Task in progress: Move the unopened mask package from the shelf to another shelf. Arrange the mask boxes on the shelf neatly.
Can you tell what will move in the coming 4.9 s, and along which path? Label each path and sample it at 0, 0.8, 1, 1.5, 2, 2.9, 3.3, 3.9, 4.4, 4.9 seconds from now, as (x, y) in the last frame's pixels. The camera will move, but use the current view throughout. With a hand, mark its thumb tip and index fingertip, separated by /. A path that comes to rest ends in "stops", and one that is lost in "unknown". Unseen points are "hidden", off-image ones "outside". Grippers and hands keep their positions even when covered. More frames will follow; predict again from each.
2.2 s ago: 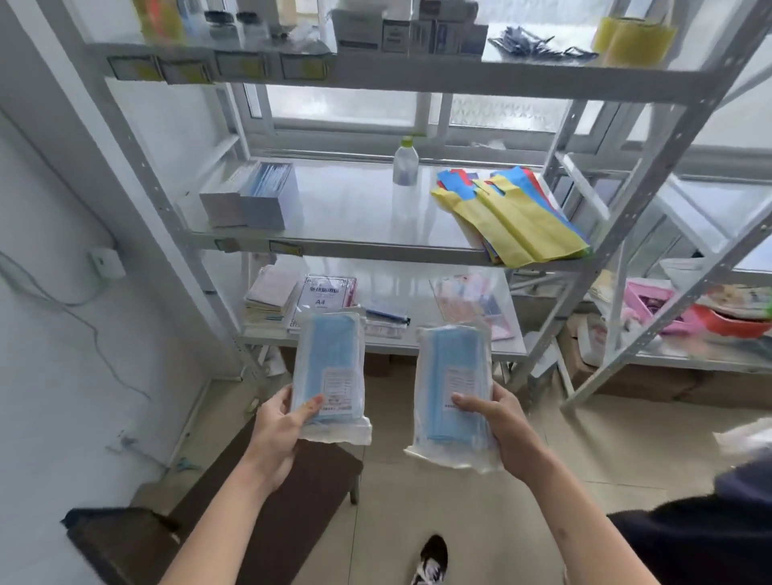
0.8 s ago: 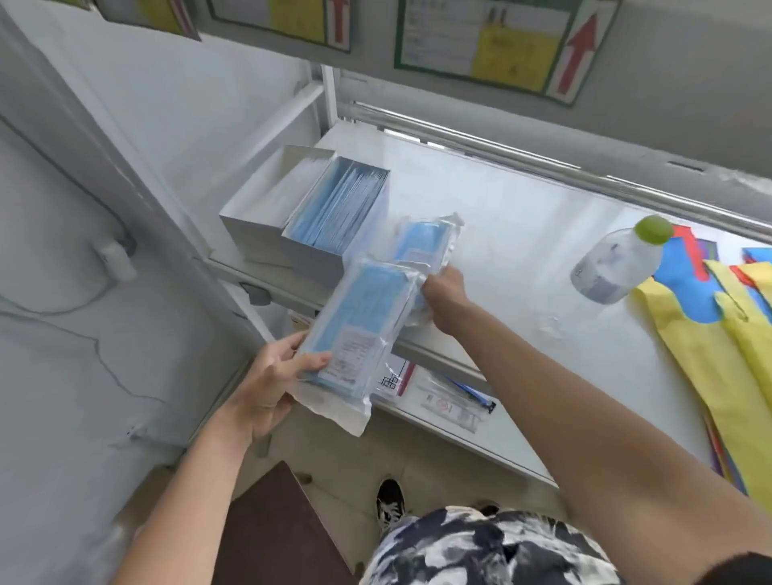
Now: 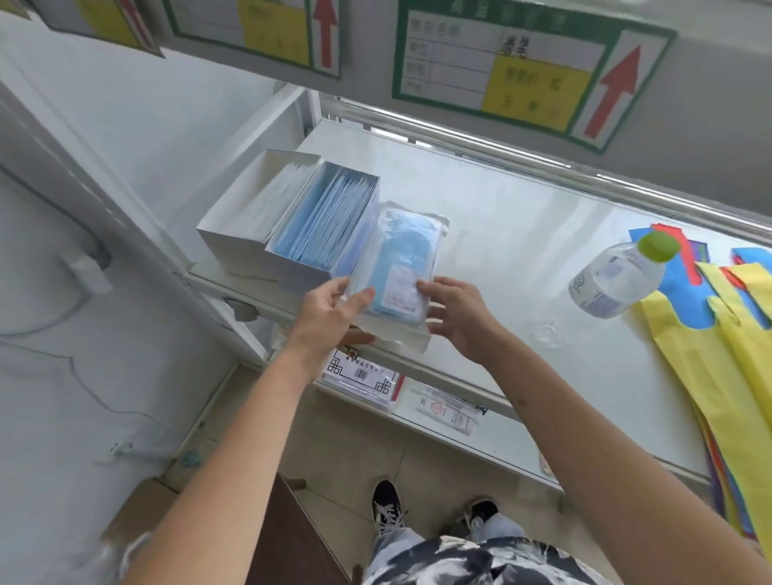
sealed pack of blue masks: (396, 275) (395, 258) stops
open box of white masks: (256, 211) (256, 211) (256, 211) (277, 214) (273, 226) (264, 218) (264, 220) (261, 217) (258, 218) (247, 210)
left hand: (372, 288)/(367, 285) (270, 296)/(280, 283) (235, 264)/(252, 247) (282, 210)/(285, 187) (263, 214)/(268, 183) (249, 214)/(278, 200) (279, 206)/(269, 199) (271, 209)/(264, 187) (251, 219)/(260, 207) (254, 214)/(269, 206)
right hand: (417, 286)/(411, 291) (432, 273)/(441, 280) (425, 270)/(425, 257) (304, 233)/(326, 204) (306, 245)/(327, 213) (264, 233)/(278, 207) (263, 233)/(285, 197) (264, 234)/(286, 192) (264, 235)/(276, 218) (273, 224)/(284, 202)

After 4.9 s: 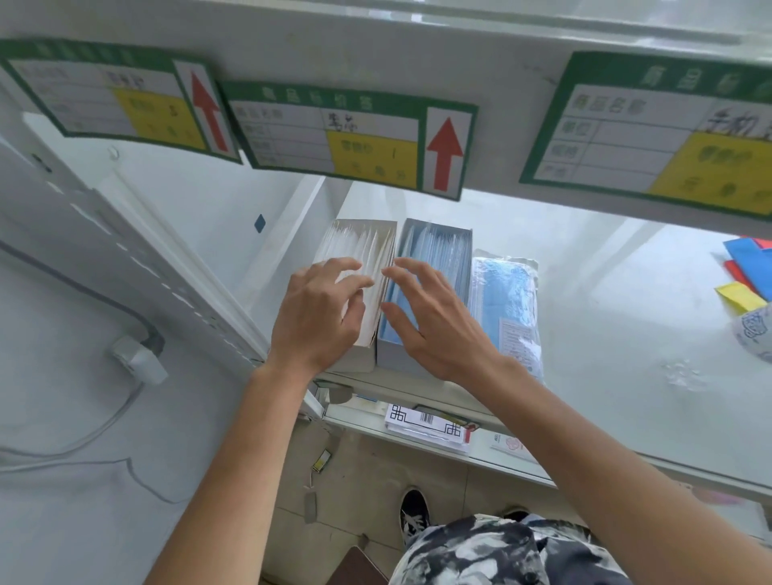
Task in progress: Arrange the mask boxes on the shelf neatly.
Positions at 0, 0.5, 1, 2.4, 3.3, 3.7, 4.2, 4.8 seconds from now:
left hand: (354, 291)/(366, 279) (451, 300)/(425, 283) (414, 286)/(421, 247) (432, 302)/(429, 279) (376, 281)/(386, 265) (375, 296)/(362, 276) (366, 301)/(360, 280) (343, 285)/(338, 301)
right hand: (387, 304)/(387, 274) (477, 306)/(460, 271) (478, 305)/(457, 274) (464, 297)/(456, 270) (440, 290)/(437, 275) (408, 309)/(397, 286) (415, 306)/(399, 287) (417, 309)/(399, 289)

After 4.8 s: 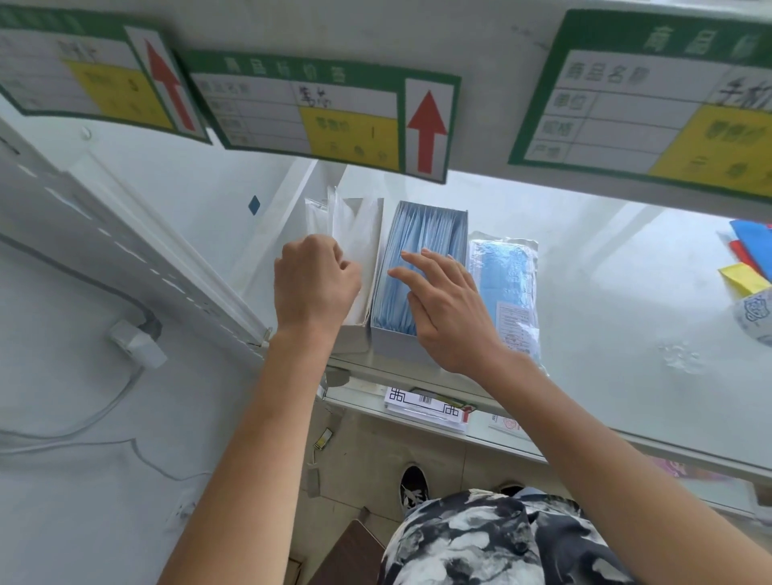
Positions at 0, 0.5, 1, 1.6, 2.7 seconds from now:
left hand: (338, 270)/(332, 286) (360, 271)/(357, 252) (355, 274)/(354, 246) (353, 274)/(359, 257) (378, 260)/(370, 237)
right hand: (413, 294)/(395, 273) (411, 294)/(394, 274) (412, 294)/(396, 274) (395, 297)/(393, 268) (398, 273)/(402, 242)

